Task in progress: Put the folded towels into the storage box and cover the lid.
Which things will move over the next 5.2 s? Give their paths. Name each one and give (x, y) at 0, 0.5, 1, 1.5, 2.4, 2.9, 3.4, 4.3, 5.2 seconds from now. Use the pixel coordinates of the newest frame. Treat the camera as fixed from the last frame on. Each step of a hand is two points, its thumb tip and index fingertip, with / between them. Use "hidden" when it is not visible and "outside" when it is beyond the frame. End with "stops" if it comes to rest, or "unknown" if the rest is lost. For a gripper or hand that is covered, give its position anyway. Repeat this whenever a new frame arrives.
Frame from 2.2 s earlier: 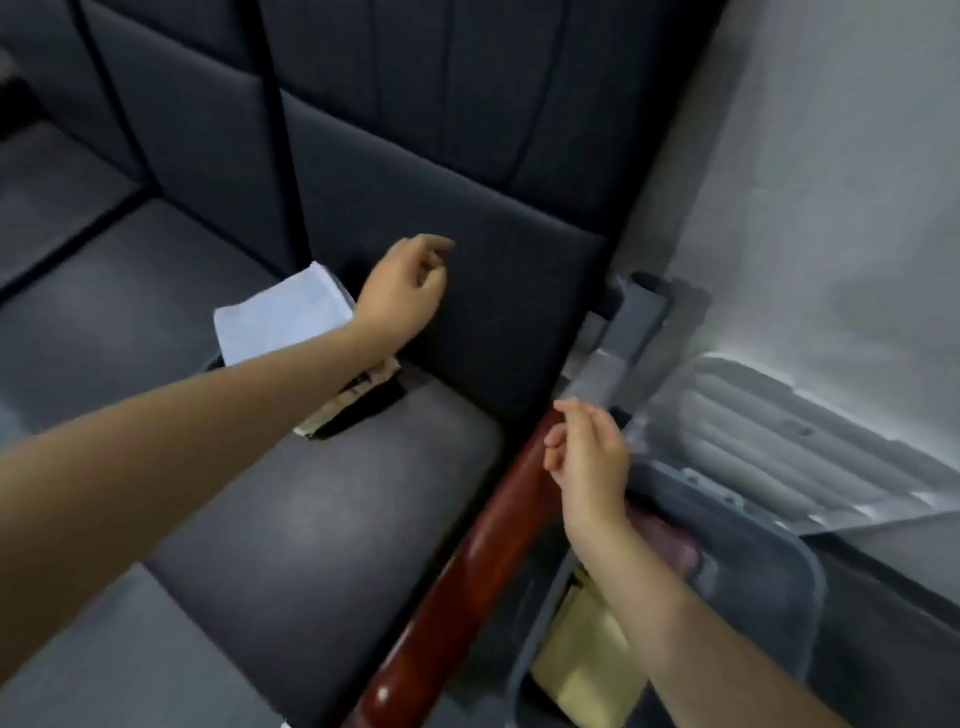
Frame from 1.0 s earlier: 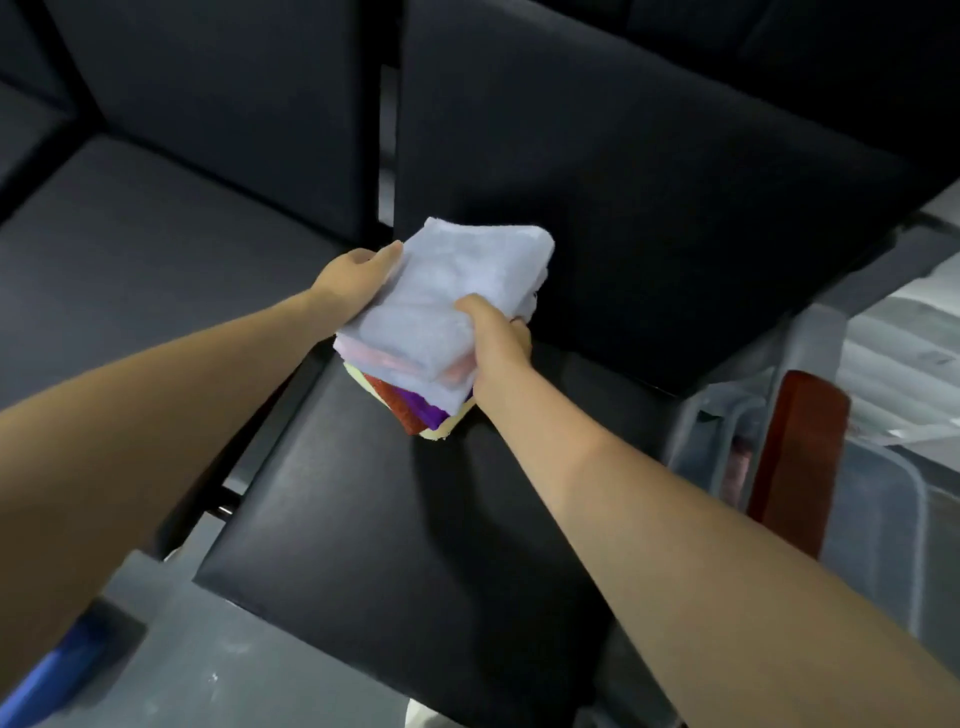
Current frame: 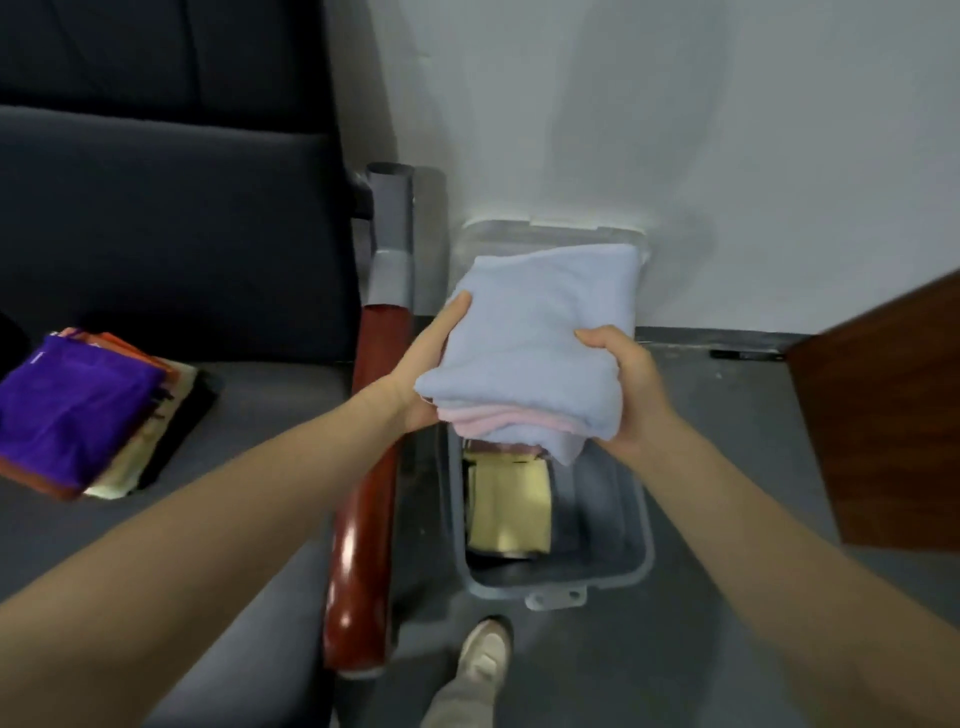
light blue and pink folded towel stack: (533, 342) (650, 396) (540, 489) (524, 513) stops
purple, orange and yellow folded towel stack: (84, 411) (84, 411) (84, 411) (84, 411) (84, 411) (123, 425) (153, 460) (507, 419) (571, 415)
left hand: (481, 296)/(519, 323) (619, 362)/(613, 377) (515, 487)/(498, 485) (509, 416)/(499, 405) (100, 354)/(84, 327) (92, 364)/(85, 374) (94, 401)/(119, 423) (491, 384)/(503, 413) (569, 386)/(558, 387)
right hand: (569, 336)/(546, 335) (682, 407)/(662, 399) (556, 501)/(555, 493) (545, 460)/(542, 454) (193, 386)/(200, 383) (100, 411)/(160, 431) (114, 437)/(167, 454) (536, 426)/(522, 407) (605, 402)/(602, 406)

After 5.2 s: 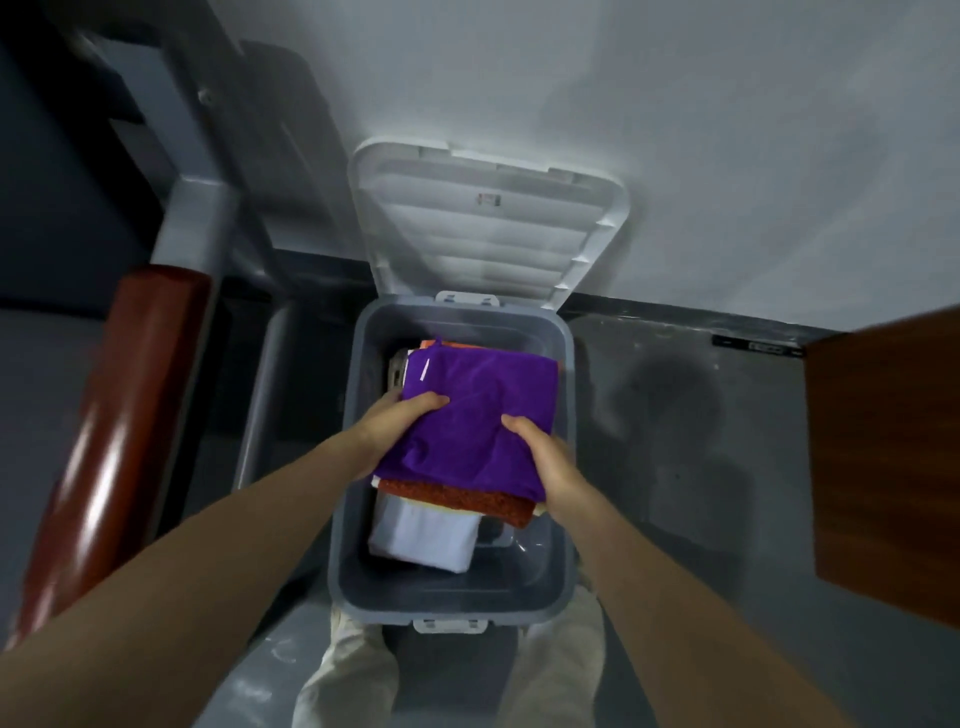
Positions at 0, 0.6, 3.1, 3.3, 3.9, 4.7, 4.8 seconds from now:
purple, orange and yellow folded towel stack: (471, 423) (480, 393) hidden hidden hidden hidden hidden
white plastic storage box lid: (483, 228) (483, 228) (514, 380) (509, 421) (465, 468) (472, 450) (488, 440)
left hand: (450, 397)/(437, 396) (463, 379)/(447, 368) (388, 359)/(367, 370) (367, 424)/(325, 449) (327, 573)/(295, 559) (333, 593)/(309, 574) (342, 579)/(318, 560)
right hand: (499, 422)/(504, 421) (504, 385)/(509, 393) (636, 449)/(622, 418) (633, 508)/(626, 468) (589, 584)/(590, 549) (571, 607)/(585, 586) (573, 606)/(591, 585)

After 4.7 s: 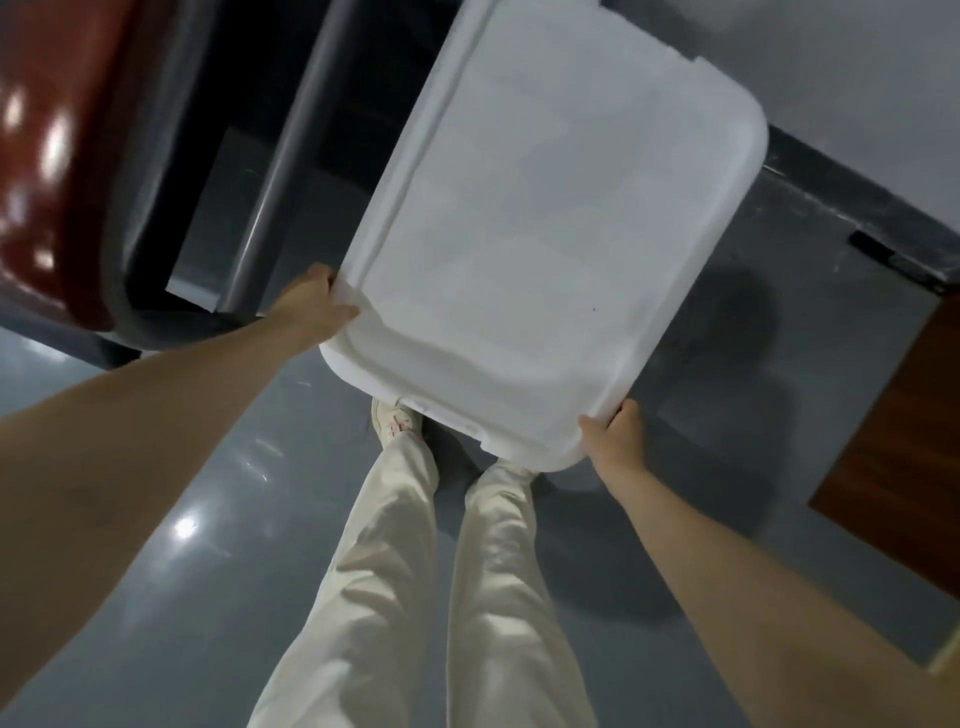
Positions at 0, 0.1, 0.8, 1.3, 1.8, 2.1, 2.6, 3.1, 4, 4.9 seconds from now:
white plastic storage box lid: (546, 225) (569, 219) (544, 241) (528, 222) (534, 221) (537, 212) (532, 217) (529, 218) (520, 227) (520, 227)
left hand: (353, 307)/(333, 283) (365, 296)/(346, 271) (367, 287)/(353, 263) (369, 298)/(352, 283) (374, 283)/(358, 270) (384, 309)/(352, 301) (460, 359)/(441, 379) (449, 363)/(449, 377) (439, 221)/(427, 216) (550, 110)/(489, 82)
right hand: (584, 420)/(605, 410) (586, 421)/(610, 413) (575, 403)/(581, 396) (585, 377)/(593, 371) (589, 366)/(596, 361) (585, 364)/(596, 359) (591, 365)/(598, 361) (582, 377)/(595, 372) (589, 237)/(595, 225) (602, 65)/(635, 28)

